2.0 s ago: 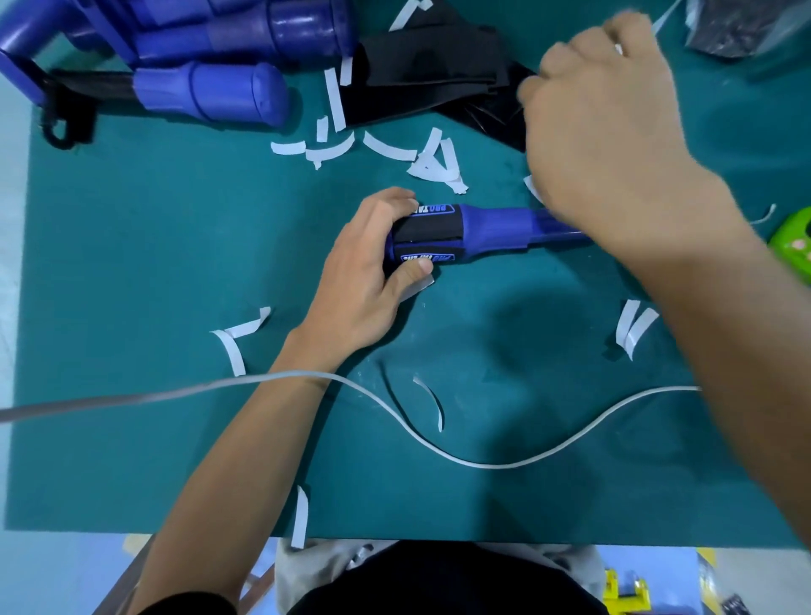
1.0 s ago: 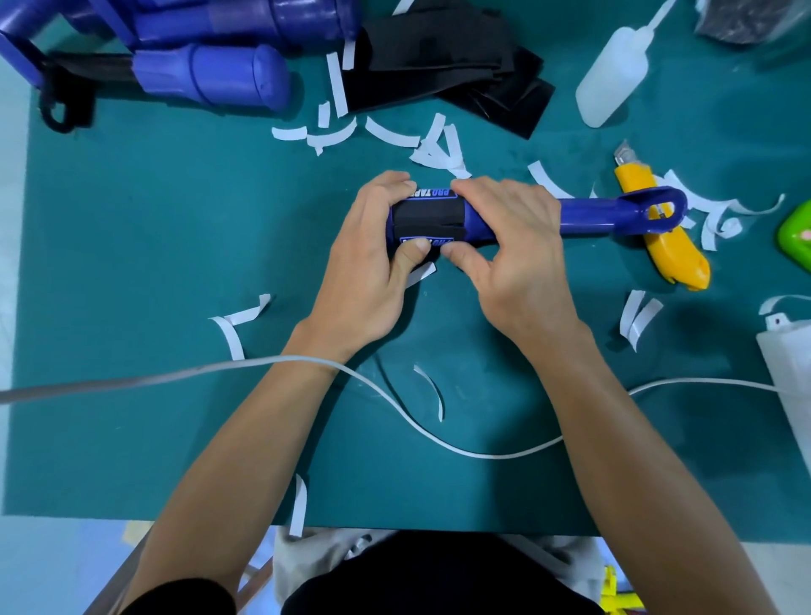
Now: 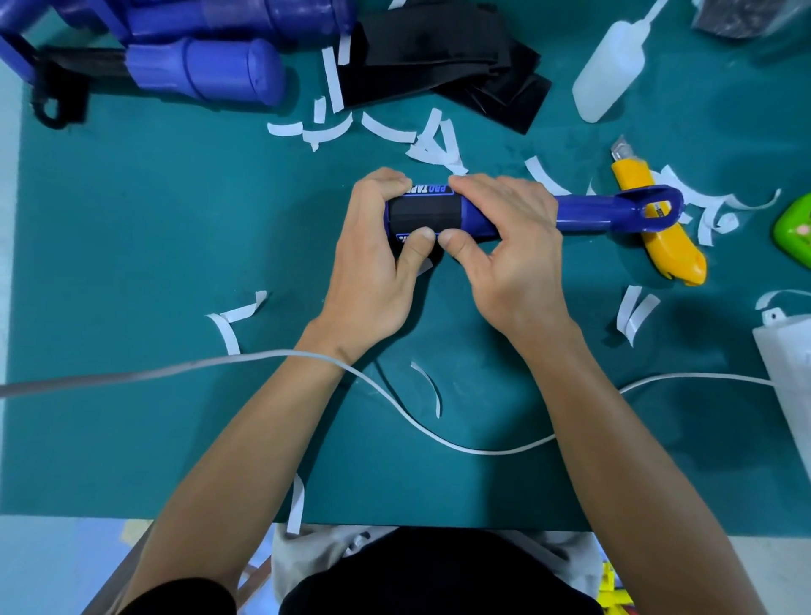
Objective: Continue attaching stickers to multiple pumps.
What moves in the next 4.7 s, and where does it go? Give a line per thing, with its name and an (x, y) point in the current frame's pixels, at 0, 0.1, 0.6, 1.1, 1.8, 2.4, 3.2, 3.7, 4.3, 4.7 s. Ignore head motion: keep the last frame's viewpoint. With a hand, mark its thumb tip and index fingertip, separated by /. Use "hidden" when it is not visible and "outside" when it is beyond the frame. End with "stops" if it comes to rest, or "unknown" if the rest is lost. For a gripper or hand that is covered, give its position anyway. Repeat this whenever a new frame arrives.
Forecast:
left hand: (415, 223)/(395, 188) (416, 225)/(396, 190) (419, 228)/(403, 191) (417, 232)/(403, 193) (417, 232)/(402, 196) (416, 239)/(407, 196) (404, 236)/(408, 195) (401, 247)/(408, 198) (397, 245)/(404, 197) (393, 258)/(407, 198)
right hand: (452, 229)/(464, 187) (451, 230)/(463, 187) (455, 225)/(461, 187) (466, 218)/(463, 186) (475, 211)/(462, 183) (446, 213)/(460, 190) (443, 211)/(461, 190) (422, 213)/(459, 194) (407, 214)/(456, 200) (399, 217)/(453, 200)

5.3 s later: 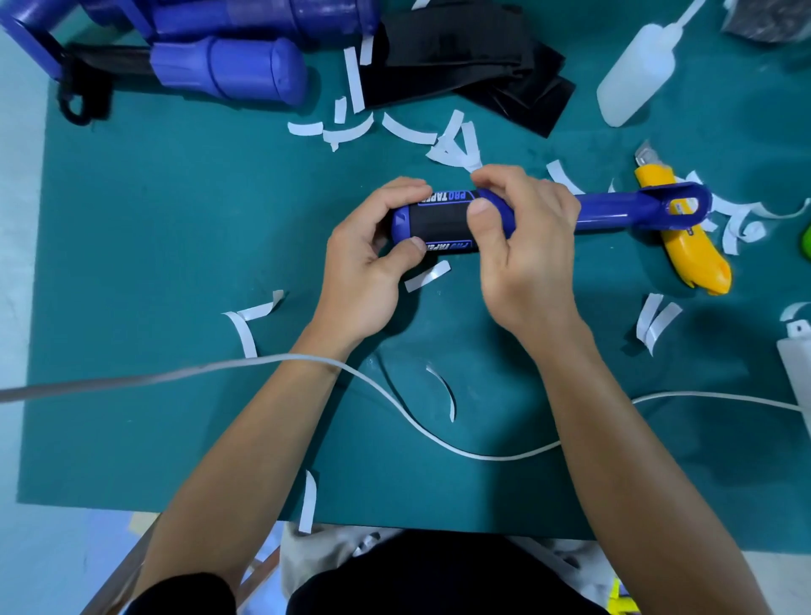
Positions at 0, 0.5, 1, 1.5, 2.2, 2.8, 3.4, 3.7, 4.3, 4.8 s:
blue pump with ProTaper sticker: (540, 214) (537, 218) (538, 222) (537, 232) (536, 236) (535, 233) (535, 226) stops
left hand: (414, 253)/(426, 200) (429, 241)/(428, 201) (438, 265)/(439, 201) (439, 272)/(446, 210) (446, 268)/(448, 214) (447, 266)/(448, 213) (426, 256)/(441, 205) (426, 251)/(442, 202) (412, 264)/(434, 196) (411, 258)/(442, 201)
right hand: (483, 198)/(478, 186) (488, 225)/(484, 177) (489, 243)/(480, 187) (515, 247)/(497, 204) (476, 261)/(486, 206) (476, 258)/(483, 205) (463, 245)/(477, 203) (462, 239)/(475, 202) (474, 242)/(478, 191) (473, 240)/(477, 195)

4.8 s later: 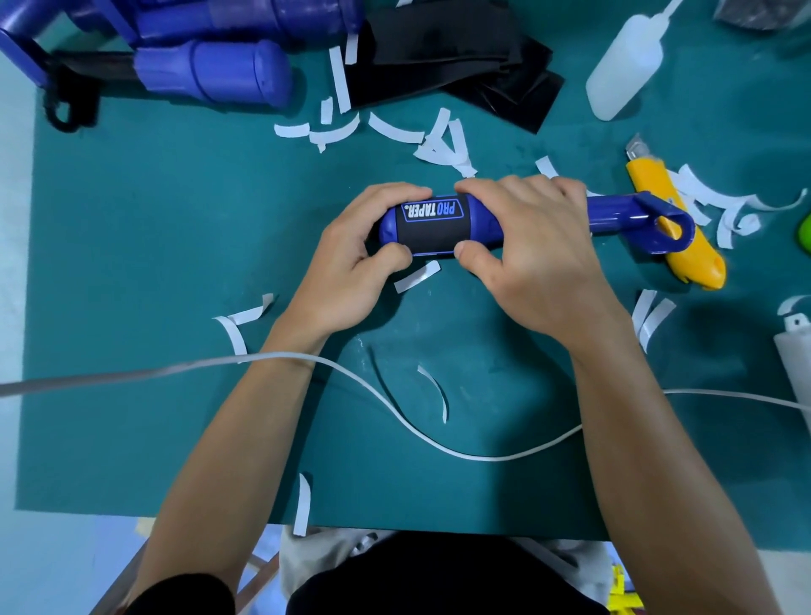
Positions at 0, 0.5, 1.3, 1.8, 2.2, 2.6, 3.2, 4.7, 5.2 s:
blue pump with ProTaper sticker: (525, 219) (523, 222) (524, 220) (525, 216) (490, 235) (437, 269) (432, 278) stops
left hand: (400, 259)/(429, 200) (411, 277)/(430, 196) (418, 223)/(424, 195) (331, 181)/(342, 218) (347, 195)/(328, 152) (399, 209)/(425, 186) (399, 200)/(433, 193) (404, 231)/(371, 139) (387, 204)/(372, 150)
right hand: (461, 239)/(465, 193) (462, 245)/(466, 187) (474, 227)/(470, 174) (439, 231)/(464, 170) (448, 240)/(480, 167) (400, 254)/(434, 200) (411, 243)/(450, 152) (412, 283)/(424, 184) (416, 283)/(427, 183)

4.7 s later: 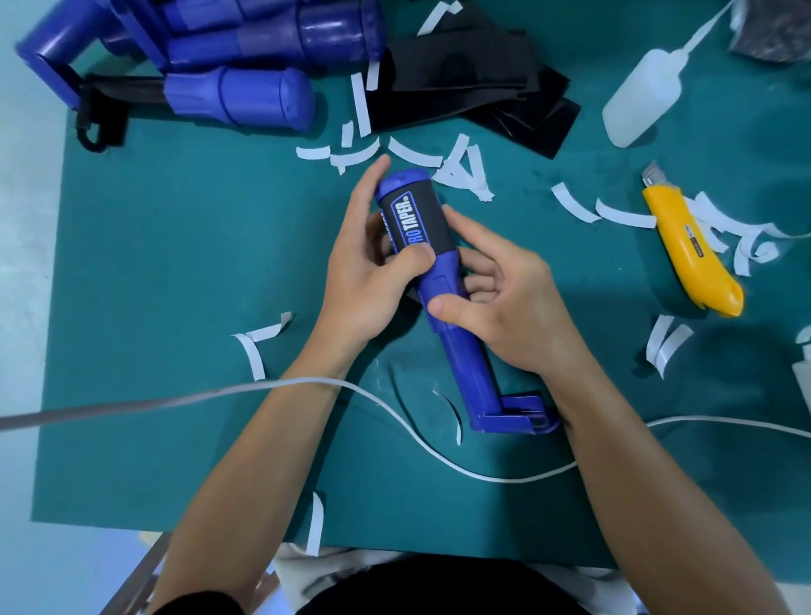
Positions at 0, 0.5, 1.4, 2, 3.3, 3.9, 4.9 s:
blue pump with ProTaper sticker: (449, 302) (451, 303) (470, 280) (497, 266) (494, 264) (479, 266) hidden
left hand: (423, 253)/(392, 164) (406, 227)/(392, 174) (411, 252)/(359, 186) (429, 280)/(410, 211) (418, 240)/(404, 194) (414, 303)/(400, 224) outside
right hand: (431, 306)/(443, 208) (434, 305)/(446, 207) (475, 319)/(470, 211) (510, 286)/(473, 230) (507, 272)/(459, 232) (510, 287)/(482, 249) outside

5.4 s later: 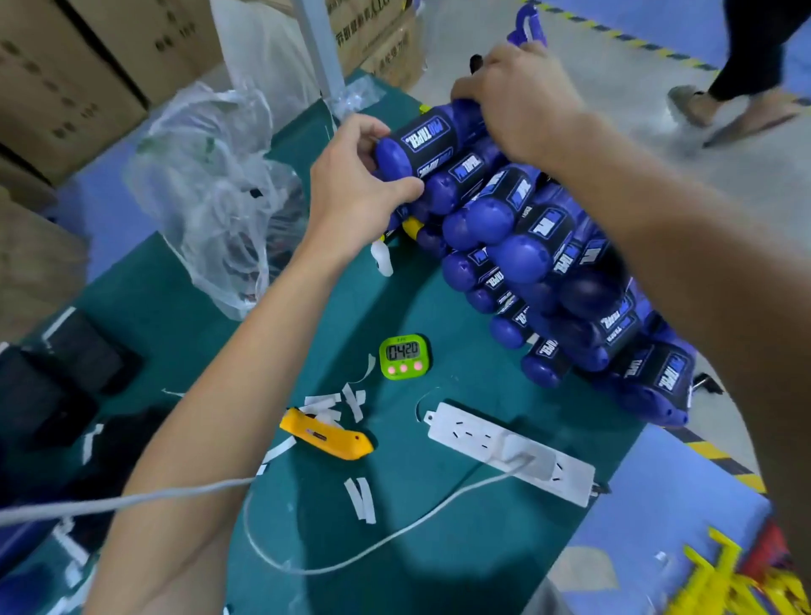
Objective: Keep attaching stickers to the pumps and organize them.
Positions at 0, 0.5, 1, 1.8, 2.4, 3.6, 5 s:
blue pump with ProTaper sticker: (469, 117) (625, 169) (719, 306) (674, 331) hidden hidden hidden
blue pump with black shaft: hidden hidden hidden hidden hidden outside (229, 501)
left hand: (416, 189)/(389, 145) (606, 263)/(549, 196) (670, 426)/(672, 364) (549, 373)/(561, 368) (285, 456)/(275, 470) outside outside/(58, 599)

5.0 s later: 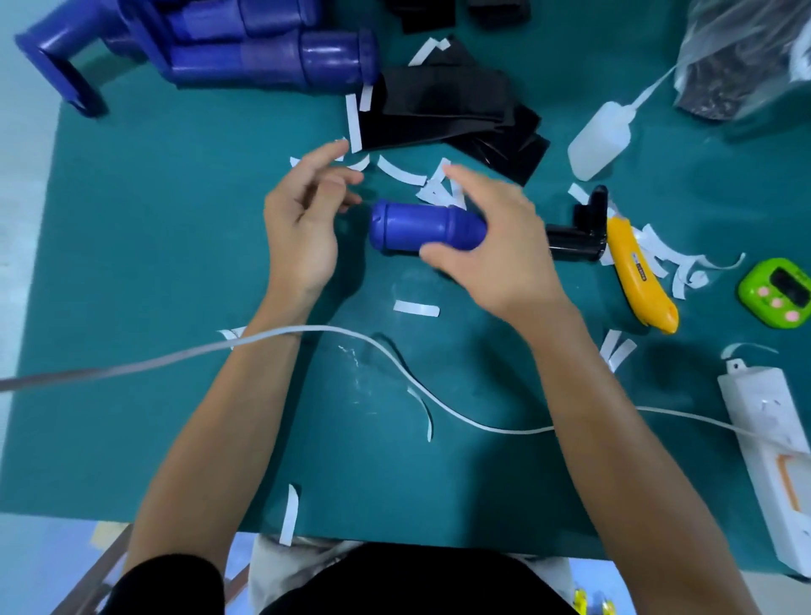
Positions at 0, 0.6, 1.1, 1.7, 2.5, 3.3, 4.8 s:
black ProTaper sticker sheet: (444, 94) (422, 89) (481, 285) (452, 312) (444, 328) (443, 338) (449, 337)
left hand: (332, 186)/(347, 157) (386, 229)/(392, 197) (467, 289)/(450, 198) (460, 273)/(440, 277) (442, 271)/(442, 265) (438, 279)/(438, 284) (437, 285)/(451, 287)
right hand: (429, 249)/(443, 178) (445, 71)/(436, 81) (491, 273)/(479, 278) (462, 311)/(451, 311) (460, 289)/(468, 313) (469, 292)/(468, 317) (457, 293)/(460, 311)

